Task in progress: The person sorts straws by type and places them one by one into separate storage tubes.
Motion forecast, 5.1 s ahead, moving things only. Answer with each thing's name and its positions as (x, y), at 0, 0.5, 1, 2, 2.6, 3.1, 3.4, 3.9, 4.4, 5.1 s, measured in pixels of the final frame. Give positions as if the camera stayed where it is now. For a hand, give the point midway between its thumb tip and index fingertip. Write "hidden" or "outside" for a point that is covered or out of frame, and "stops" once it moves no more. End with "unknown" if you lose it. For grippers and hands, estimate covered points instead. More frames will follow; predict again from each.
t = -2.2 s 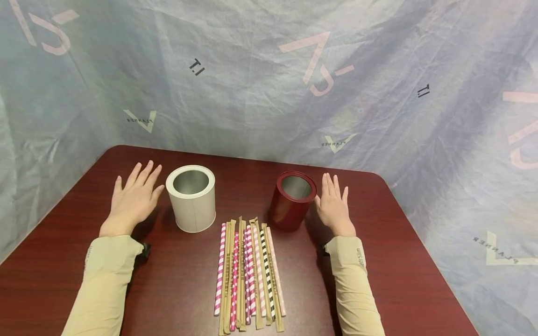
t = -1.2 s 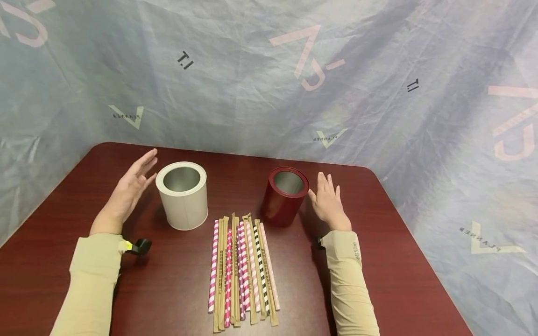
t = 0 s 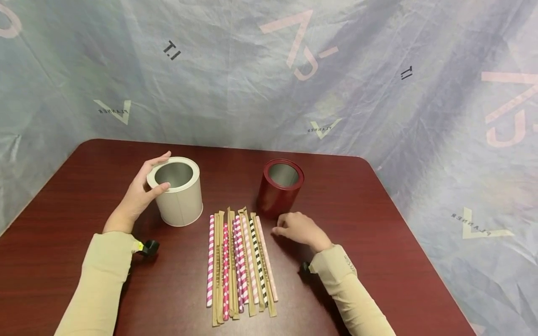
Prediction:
pale pink straw: (266, 258) (266, 258) (268, 255) (239, 177) (197, 153) (188, 168) (184, 168) (186, 170) (159, 181) (159, 181)
right hand: (277, 232) (263, 243) (263, 240) (240, 163) (204, 136) (187, 162) (185, 172) (189, 176) (211, 180) (243, 211)

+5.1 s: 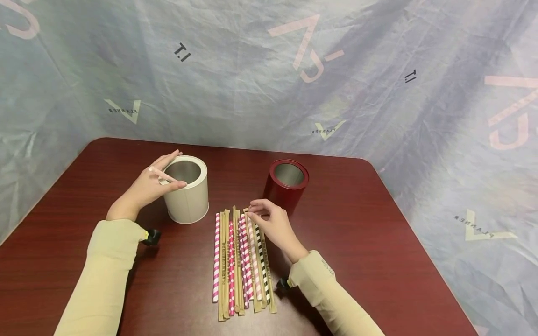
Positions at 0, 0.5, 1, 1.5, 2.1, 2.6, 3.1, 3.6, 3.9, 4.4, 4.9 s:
black and white striped straw: (262, 260) (262, 260) (262, 260) (262, 263) (261, 258) (262, 247) (264, 232) (264, 219) (264, 218) (261, 213) (257, 197)
left hand: (184, 174) (182, 187) stops
right hand: (248, 210) (258, 233) (255, 239) (254, 243) (257, 235) (257, 223) (258, 210) (261, 202) (261, 201) (257, 196) (256, 180)

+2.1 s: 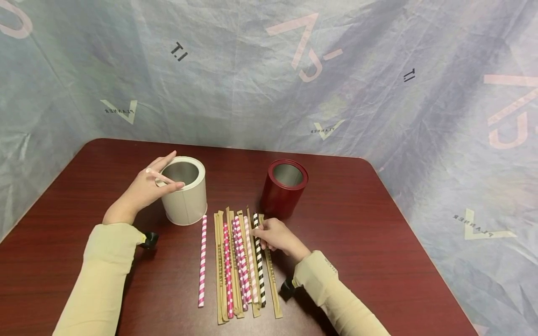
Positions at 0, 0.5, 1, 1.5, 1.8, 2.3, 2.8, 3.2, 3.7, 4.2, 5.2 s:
black and white striped straw: (260, 259) (261, 249) (263, 233) (263, 220) (263, 219) (260, 214) (255, 198) (251, 173) (237, 160) (214, 164) (198, 170)
right hand: (256, 236) (255, 224) (257, 212) (260, 203) (260, 202) (256, 197) (255, 181) (256, 162) (245, 151) (217, 153) (195, 172)

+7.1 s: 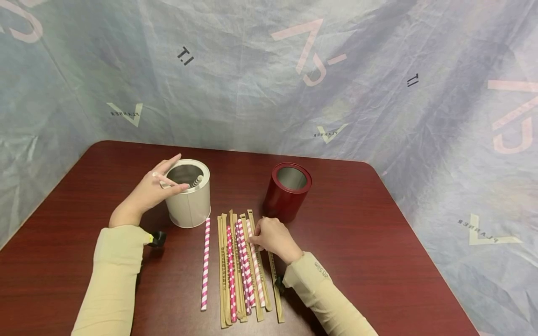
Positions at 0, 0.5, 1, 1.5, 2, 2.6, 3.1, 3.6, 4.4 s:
light pink and white striped straw: (256, 263) (256, 263) (255, 266) (255, 267) (252, 234) (256, 187) (253, 163) (228, 166) (203, 175)
left hand: (185, 173) (184, 171) (185, 172) (185, 173) (184, 171) (186, 181) (185, 187) (184, 172) (183, 170)
right hand: (251, 241) (253, 240) (251, 244) (247, 249) (252, 214) (258, 175) (257, 156) (229, 158) (202, 171)

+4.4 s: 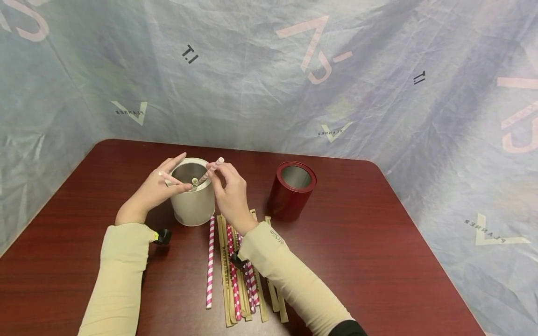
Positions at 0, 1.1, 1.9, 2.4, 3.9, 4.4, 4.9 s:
magenta and white striped straw: (252, 278) (252, 278) (252, 278) (252, 278) (252, 278) (256, 266) (255, 251)
right hand: (207, 170) (209, 174) (234, 185) (239, 202) (243, 247) (244, 247) (249, 230)

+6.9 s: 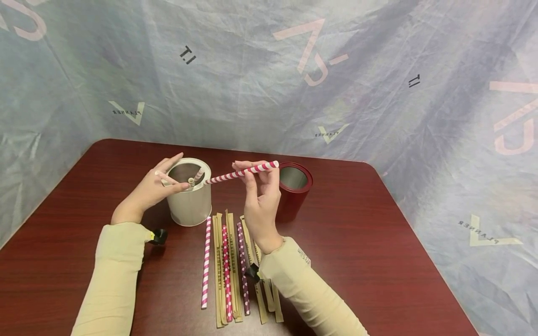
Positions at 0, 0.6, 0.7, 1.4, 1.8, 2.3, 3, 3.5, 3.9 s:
magenta and white striped straw: (242, 173) (225, 171) (221, 171) (208, 173) (206, 176) stops
right hand: (248, 167) (228, 166) (223, 166) (204, 171) (201, 175) (204, 174) (223, 177) (232, 185) (233, 215)

